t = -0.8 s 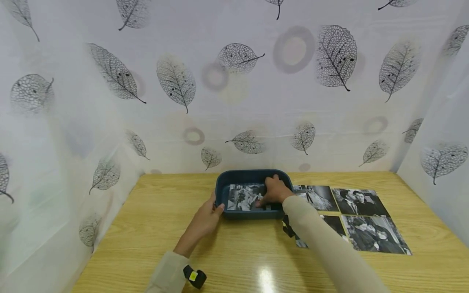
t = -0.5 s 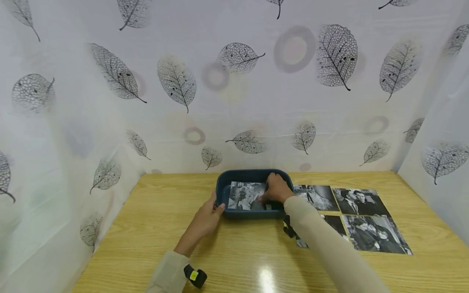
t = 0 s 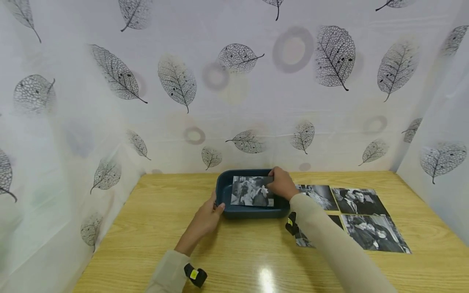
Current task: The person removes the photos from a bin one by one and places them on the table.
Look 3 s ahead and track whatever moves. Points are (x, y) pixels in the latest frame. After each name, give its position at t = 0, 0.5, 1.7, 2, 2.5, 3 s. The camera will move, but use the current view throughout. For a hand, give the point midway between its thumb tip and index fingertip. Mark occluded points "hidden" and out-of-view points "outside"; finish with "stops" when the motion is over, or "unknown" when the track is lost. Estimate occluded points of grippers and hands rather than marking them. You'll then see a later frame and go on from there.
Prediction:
black-and-white photo: (252, 191) (259, 186) (265, 215) (266, 227) (269, 238) hidden
right hand: (269, 181) (274, 175) (284, 201) (285, 212) (286, 224) unknown

